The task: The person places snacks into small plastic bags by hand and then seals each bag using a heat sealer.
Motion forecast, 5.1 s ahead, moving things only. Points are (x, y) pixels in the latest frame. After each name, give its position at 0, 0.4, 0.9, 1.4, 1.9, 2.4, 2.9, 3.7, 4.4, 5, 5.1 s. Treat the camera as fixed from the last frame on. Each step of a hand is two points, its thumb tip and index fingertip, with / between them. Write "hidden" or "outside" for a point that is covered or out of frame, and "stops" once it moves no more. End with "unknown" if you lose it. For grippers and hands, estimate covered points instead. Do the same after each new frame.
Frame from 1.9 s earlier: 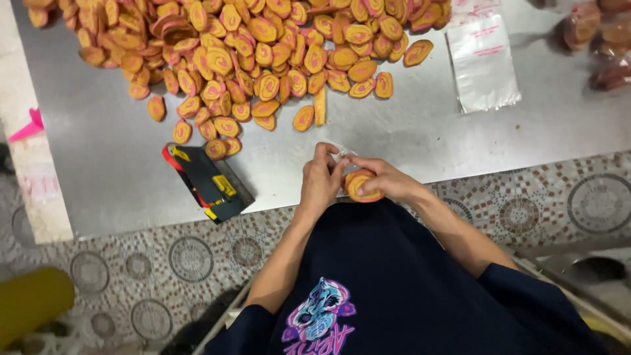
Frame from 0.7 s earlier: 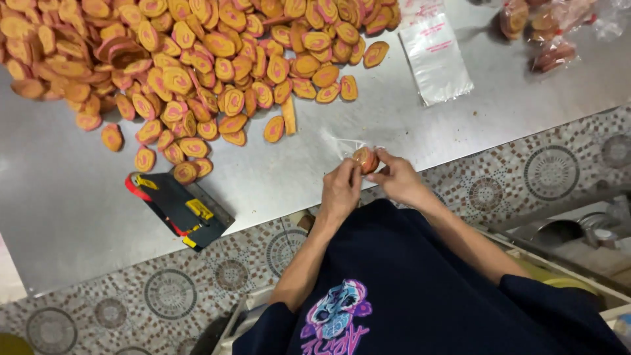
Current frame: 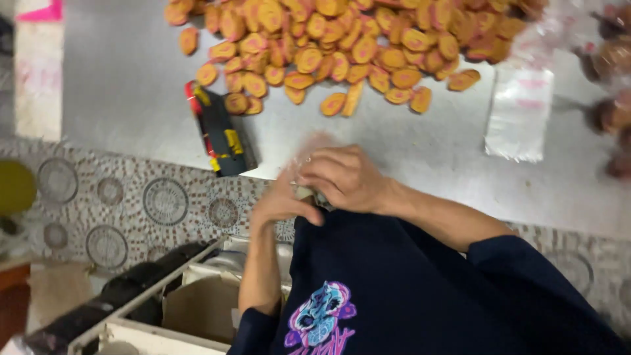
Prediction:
clear plastic bag: (308, 177) (258, 200) (234, 187) (192, 201) (233, 179) (286, 213) outside hidden hidden hidden hidden
stack of swirl snacks: (328, 193) (258, 209) (215, 207) (188, 206) (234, 211) (281, 216) outside hidden hidden hidden hidden
clear plastic bag: hidden hidden hidden hidden hidden hidden hidden (463, 63) (317, 158) (331, 146) (327, 148)
clear plastic bag: hidden hidden hidden hidden hidden hidden hidden (516, 140) (511, 174) stops
left hand: (324, 207)/(318, 157) (275, 186)/(279, 195) (226, 192)/(227, 192) (201, 188)/(213, 192) (219, 167)/(222, 176) (300, 204)/(300, 212) (506, 161)/(508, 150) (417, 84)/(418, 88) (302, 165)/(295, 154) (314, 147)/(311, 153) (311, 152)/(311, 156)
right hand: (303, 176)/(305, 175) (258, 175)/(250, 150) (237, 187)/(234, 185) (191, 182)/(203, 186) (234, 158)/(243, 162) (292, 201)/(300, 196) outside (497, 104)/(511, 96) (316, 153)/(330, 160) (456, 29)/(486, 30) (455, 21)/(505, 16)

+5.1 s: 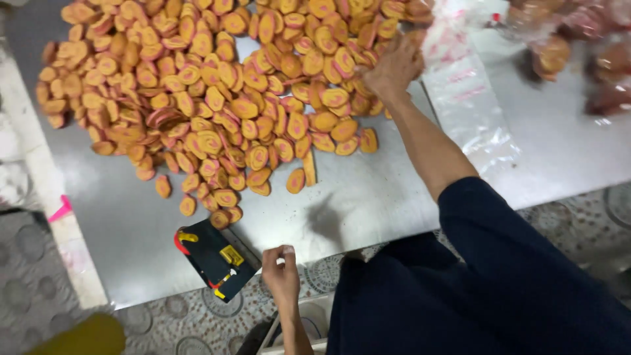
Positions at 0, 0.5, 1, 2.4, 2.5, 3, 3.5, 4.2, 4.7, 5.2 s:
clear plastic bag: (301, 235) (299, 234) (288, 252) (328, 218) (331, 227) (308, 252) (287, 261) (322, 216) (319, 230) (305, 259)
stack of swirl snacks: hidden (368, 73) (364, 156) (379, 184) (378, 183) (371, 163) (370, 172) (338, 241) (346, 236) (330, 277)
left hand: (288, 249)/(291, 248) (281, 249)/(285, 248) (267, 256)/(269, 254) (333, 224)/(330, 204) (321, 232)/(318, 218) (292, 253)/(290, 248) (274, 259)/(273, 253) (315, 215)/(314, 214) (320, 239)/(320, 240) (312, 284)/(311, 282)
right hand: (354, 65)/(394, 37) (369, 86)/(373, 64) (371, 175)/(367, 150) (380, 197)/(368, 173) (378, 193)/(369, 172) (378, 181)/(360, 151) (371, 186)/(367, 163) (341, 257)/(326, 225) (339, 237)/(326, 220) (329, 275)/(326, 268)

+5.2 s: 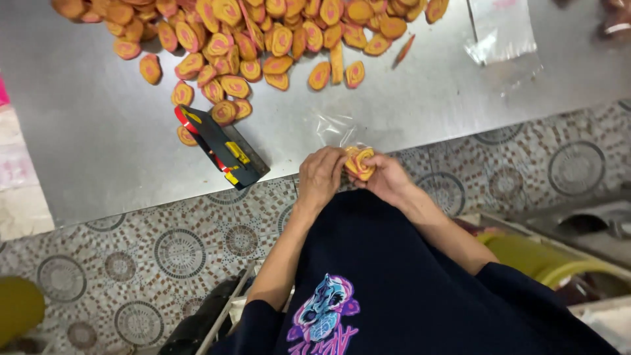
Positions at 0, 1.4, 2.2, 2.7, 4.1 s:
clear plastic bag: (337, 135) (347, 75) (329, 80) (294, 135) (322, 189)
stack of swirl snacks: (359, 163) (347, 74) (333, 80) (296, 133) (326, 199)
left hand: (348, 156)/(346, 156) (323, 90)/(324, 89) (323, 90)/(325, 90) (318, 141)/(317, 145) (348, 176)/(352, 153)
right hand: (360, 157)/(354, 155) (378, 44)/(371, 35) (338, 97)/(332, 94) (324, 133)/(320, 133) (276, 152)/(314, 131)

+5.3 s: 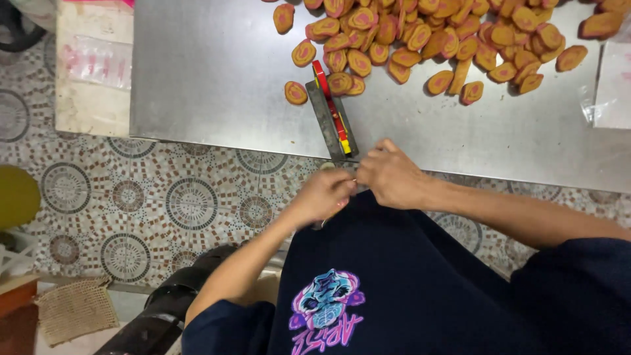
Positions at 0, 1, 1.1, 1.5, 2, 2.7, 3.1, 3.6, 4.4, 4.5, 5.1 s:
clear plastic bag: (335, 197) (327, 174) (332, 199) (598, 171) outside hidden hidden hidden hidden hidden hidden
stack of swirl snacks: (333, 205) (325, 178) (329, 205) (596, 171) outside hidden hidden hidden hidden hidden hidden
clear plastic bag: (603, 110) (603, 110) (603, 110) (603, 110) (622, 117) (459, 132) (464, 147) (422, 145) (421, 186) (422, 184) (418, 192)
left hand: (356, 183)/(356, 182) (334, 161)/(327, 169) (340, 180)/(332, 191) (546, 149)/(538, 148) (629, 120)/(624, 122) (456, 131)/(453, 134) (472, 148)/(463, 143) (428, 158)/(417, 153) (407, 176)/(404, 182) (410, 176)/(406, 181) (406, 185)/(401, 188)
right hand: (362, 179)/(361, 182) (365, 141)/(368, 133) (382, 158)/(381, 138) (592, 177)/(587, 185) outside (466, 140)/(478, 147) (481, 140)/(489, 147) (593, 29)/(588, 18) (562, 8)/outside (562, 4)/outside outside

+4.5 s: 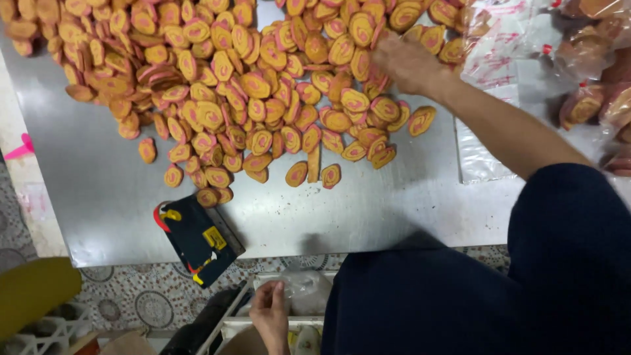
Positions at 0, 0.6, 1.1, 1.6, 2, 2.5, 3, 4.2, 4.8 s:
clear plastic bag: (299, 284) (304, 283) (274, 251) (238, 271) (227, 292) (255, 301) (289, 296) (296, 271) (284, 247)
stack of swirl snacks: (381, 61) (365, 27) (344, 61) (282, 272) (289, 273) (297, 273) (337, 261) (333, 244) (325, 240)
left hand: (278, 285)/(279, 288) (287, 285)/(287, 285) (265, 263)/(262, 255) (263, 222)/(266, 218) (271, 242)/(276, 237) (289, 252)/(286, 255) (322, 268)/(325, 265) (318, 254)/(317, 253) (309, 246)/(308, 246)
right hand: (394, 75)/(370, 60) (369, 43)/(374, 31) (349, 71)/(349, 39) (295, 279)/(272, 265) (285, 301)/(278, 286) (292, 292)/(297, 260) (322, 264)/(321, 240) (339, 234)/(331, 235) (319, 248)/(328, 228)

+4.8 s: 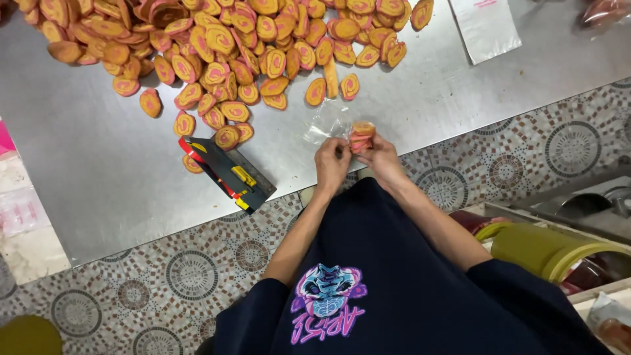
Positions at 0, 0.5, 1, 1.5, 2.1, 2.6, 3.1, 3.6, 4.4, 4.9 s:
clear plastic bag: (335, 123) (336, 121) (343, 122) (354, 136) (348, 151) (290, 233) (231, 218) (252, 235) (253, 213) (368, 180)
stack of swirl snacks: (362, 137) (357, 130) (357, 126) (358, 128) (334, 175) (295, 251) hidden hidden hidden (365, 187)
left hand: (348, 147)/(347, 145) (360, 136)/(349, 120) (355, 133)/(347, 119) (354, 137)/(345, 131) (380, 150)/(353, 123) (298, 217)/(307, 220) (227, 225)/(230, 223) (239, 237)/(242, 239) (240, 206)/(238, 206) (364, 167)/(364, 173)
right hand: (357, 149)/(360, 131) (361, 149)/(363, 120) (368, 132)/(369, 111) (374, 121)/(371, 120) (361, 140)/(357, 136) (309, 214)/(261, 228) (233, 217)/(233, 218) (245, 229)/(244, 229) (251, 192)/(260, 193) (374, 170)/(378, 177)

